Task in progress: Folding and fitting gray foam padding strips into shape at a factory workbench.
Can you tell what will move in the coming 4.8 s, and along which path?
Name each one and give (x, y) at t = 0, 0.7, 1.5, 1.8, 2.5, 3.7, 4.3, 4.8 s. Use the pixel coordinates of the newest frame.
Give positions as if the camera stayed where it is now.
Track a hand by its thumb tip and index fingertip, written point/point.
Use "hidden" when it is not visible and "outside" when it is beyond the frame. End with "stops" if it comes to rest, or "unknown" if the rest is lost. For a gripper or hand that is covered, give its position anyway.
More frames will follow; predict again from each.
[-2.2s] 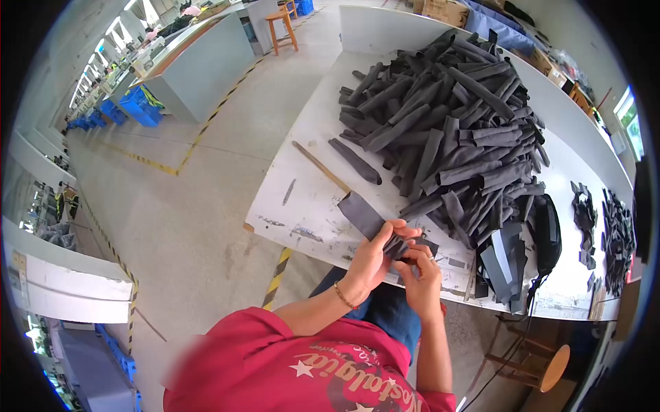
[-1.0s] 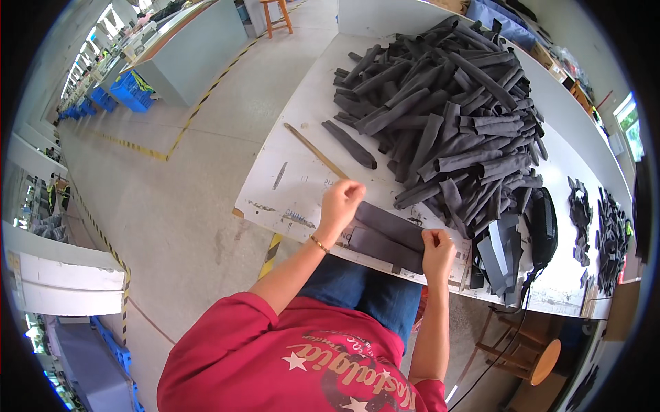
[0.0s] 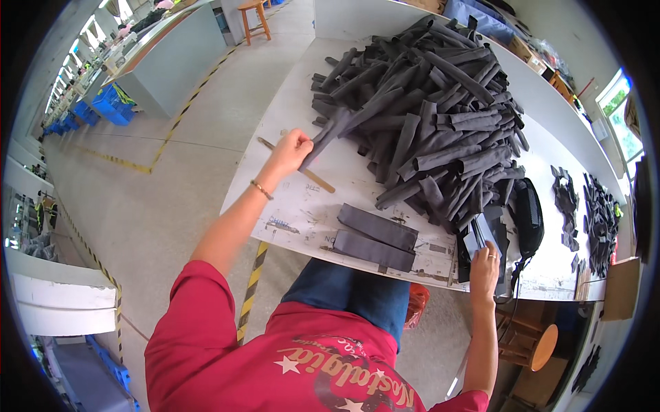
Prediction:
gray fabric sleeve: (324, 137) (342, 190) (353, 202) (349, 196) (336, 193) (344, 208) (351, 208) (362, 214)
flat black insert strip: (486, 235) (390, 248) (411, 238) (392, 232) (374, 233) hidden hidden hidden
left hand: (309, 146)/(308, 147) (351, 190)/(355, 191) (369, 201)/(372, 202) (382, 214)/(385, 208) (369, 204)/(382, 207) (361, 205)/(375, 209) (332, 185)/(354, 185) (344, 190)/(364, 190)
right hand: (479, 251)/(483, 251) (385, 258)/(397, 240) (406, 244)/(405, 233) (385, 240)/(400, 221) (378, 251)/(383, 247) (383, 245)/(387, 241) (413, 237)/(413, 241) (394, 235)/(393, 236)

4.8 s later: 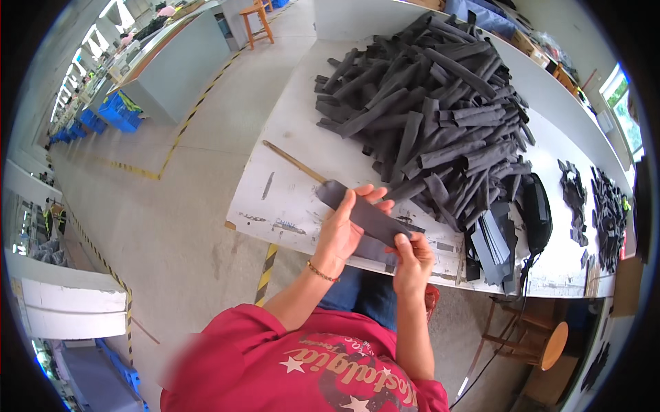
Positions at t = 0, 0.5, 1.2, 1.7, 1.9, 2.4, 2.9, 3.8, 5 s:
gray fabric sleeve: (367, 214) (367, 230) (373, 235) (359, 241) (354, 236) (359, 238) (375, 225) (380, 225) (398, 228)
gray fabric sleeve: (372, 112) (372, 112) (372, 112) (372, 112) (372, 112) (372, 112) (372, 112) (372, 112) (385, 102)
left hand: (350, 191)/(370, 190) (337, 206)/(328, 197) (340, 200)/(344, 180) (344, 221)/(356, 214) (343, 206)/(354, 205) (347, 215)/(352, 216) (362, 202)/(362, 200) (356, 211)/(355, 203) (366, 126)/(361, 115)
right hand: (401, 235)/(400, 236) (429, 247)/(429, 244) (430, 251)/(429, 250) (432, 253)/(431, 255) (425, 256)/(426, 257) (427, 254)/(426, 254) (426, 235)/(433, 232) (427, 234)/(433, 230) (472, 254)/(485, 240)

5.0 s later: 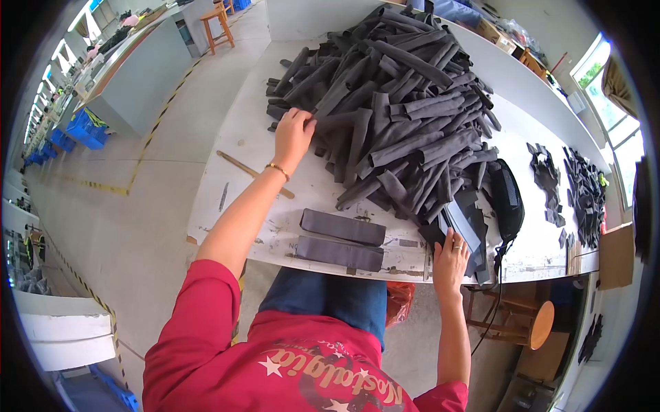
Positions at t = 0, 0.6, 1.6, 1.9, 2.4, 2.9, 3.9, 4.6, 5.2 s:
gray fabric sleeve: (332, 99) (300, 175) (316, 203) (315, 210) (320, 212) (299, 206) (307, 219) stops
flat black insert strip: (437, 237) (435, 255) (362, 254) (374, 245) (387, 249) (350, 246) hidden hidden hidden
left hand: (315, 125)/(310, 115) (294, 176)/(312, 179) (322, 201)/(325, 200) (327, 202)/(334, 203) (333, 206)/(343, 210) (343, 216)/(355, 213) (319, 202)/(337, 195) (332, 217)/(349, 213) (330, 213)/(349, 210)
right hand: (438, 244)/(451, 230) (442, 250)/(445, 234) (355, 266)/(363, 240) (361, 257)/(365, 238) (368, 250)/(368, 233) (344, 252)/(360, 229) (355, 258)/(360, 254) (356, 254)/(360, 253) (348, 250)/(353, 248)

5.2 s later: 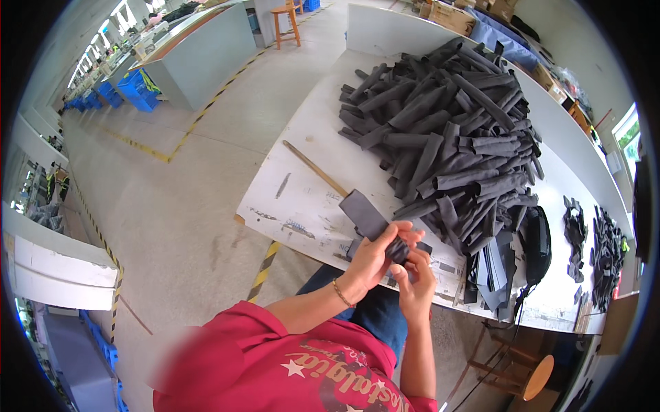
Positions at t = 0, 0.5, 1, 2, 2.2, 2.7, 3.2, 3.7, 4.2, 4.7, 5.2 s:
gray fabric sleeve: (371, 221) (366, 224) (382, 237) (393, 240) stops
gray fabric sleeve: (427, 162) (427, 162) (427, 162) (427, 162) (427, 162) (427, 156) (378, 167) (373, 191) (387, 207) (411, 213) (391, 216)
flat black insert strip: hidden hidden hidden hidden hidden hidden hidden (508, 258) (416, 263) (435, 264) (436, 262)
left hand: (391, 222)/(407, 224) (370, 209)/(389, 209) (359, 202)/(372, 201) (372, 218)/(370, 210) (392, 200)/(390, 195) (418, 166)/(412, 163) (372, 165)/(382, 173) (381, 199)/(383, 183) (397, 230)/(402, 198) (400, 233)/(416, 221) (392, 227)/(405, 214)
right hand: (398, 262)/(402, 261) (408, 248)/(405, 249) (414, 250)/(412, 252) (424, 249)/(433, 249) (458, 259)/(461, 260) (489, 264)/(496, 258) (490, 267)/(493, 262) (498, 273)/(502, 271) (413, 258)/(418, 243) (426, 253)/(431, 248) (424, 251)/(437, 237)

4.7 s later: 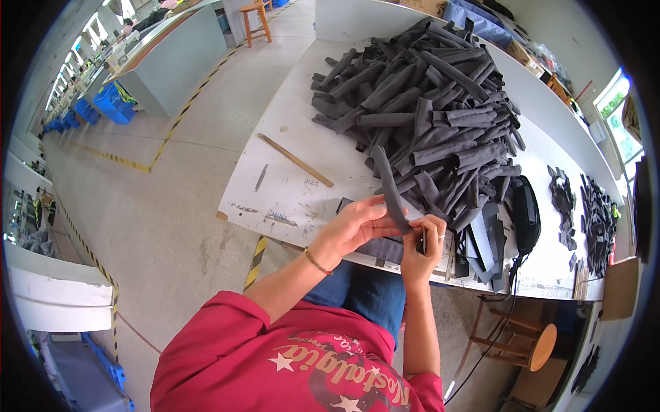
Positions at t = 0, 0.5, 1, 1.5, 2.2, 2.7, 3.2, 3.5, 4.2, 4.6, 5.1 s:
gray fabric sleeve: (391, 191) (371, 196) (361, 189) (365, 193) (354, 181) (344, 201) (327, 185) (339, 195) (339, 195) stops
flat black insert strip: (422, 241) (423, 239) (419, 241) (407, 230) (403, 237) (377, 229) (376, 234) hidden hidden hidden hidden
left hand: (383, 213)/(398, 199) (375, 208)/(386, 194) (364, 194)/(375, 188) (366, 199)/(378, 189) (384, 209)/(388, 189) (364, 197)/(378, 199) (364, 197)/(378, 203) (375, 214)/(387, 220) (364, 198)/(385, 203) (363, 207)/(383, 211) (363, 208)/(383, 213)
right hand: (411, 231)/(415, 225) (409, 229)/(421, 213) (406, 251)/(424, 221) (403, 240)/(414, 223) (390, 233)/(406, 220) (380, 244)/(384, 238) (375, 250)/(382, 240) (379, 247)/(384, 243) (387, 252)/(394, 249) (381, 252)/(387, 248) (376, 250)/(382, 247)

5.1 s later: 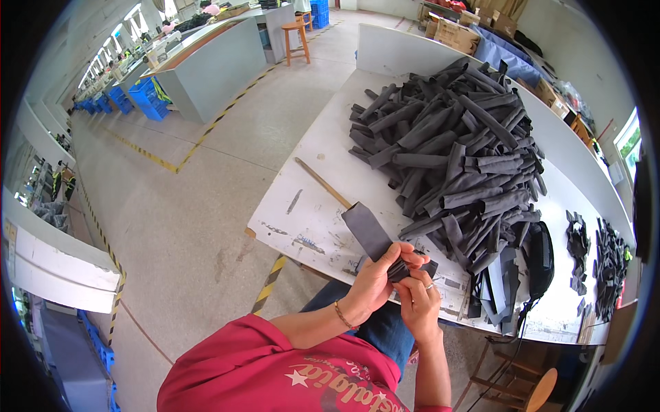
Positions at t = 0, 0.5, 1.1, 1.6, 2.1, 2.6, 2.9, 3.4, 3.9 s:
gray fabric sleeve: (373, 236) (372, 234) (404, 255) (403, 259) (411, 264) (411, 264) (411, 264) hidden hidden
gray fabric sleeve: (421, 228) (421, 228) (421, 228) (421, 228) (427, 232) (432, 232) (403, 220) (387, 231) (395, 241)
flat black insert strip: hidden hidden hidden hidden hidden (511, 278) (465, 281) (426, 280) (424, 271)
left hand: (392, 245)/(409, 250) (381, 228)/(399, 230) (384, 226)/(383, 225) (392, 219)/(389, 217) (422, 225)/(418, 221) (425, 232)/(421, 229) (395, 217)/(397, 212) (389, 219)/(394, 221) (396, 228)/(401, 231)
right hand: (398, 285)/(404, 282) (418, 279)/(419, 270) (433, 260)/(433, 260) (435, 267)/(442, 266) (492, 285)/(495, 282) (506, 293)/(514, 286) (455, 290)/(470, 287) (418, 291)/(432, 270) (424, 283)/(431, 267)

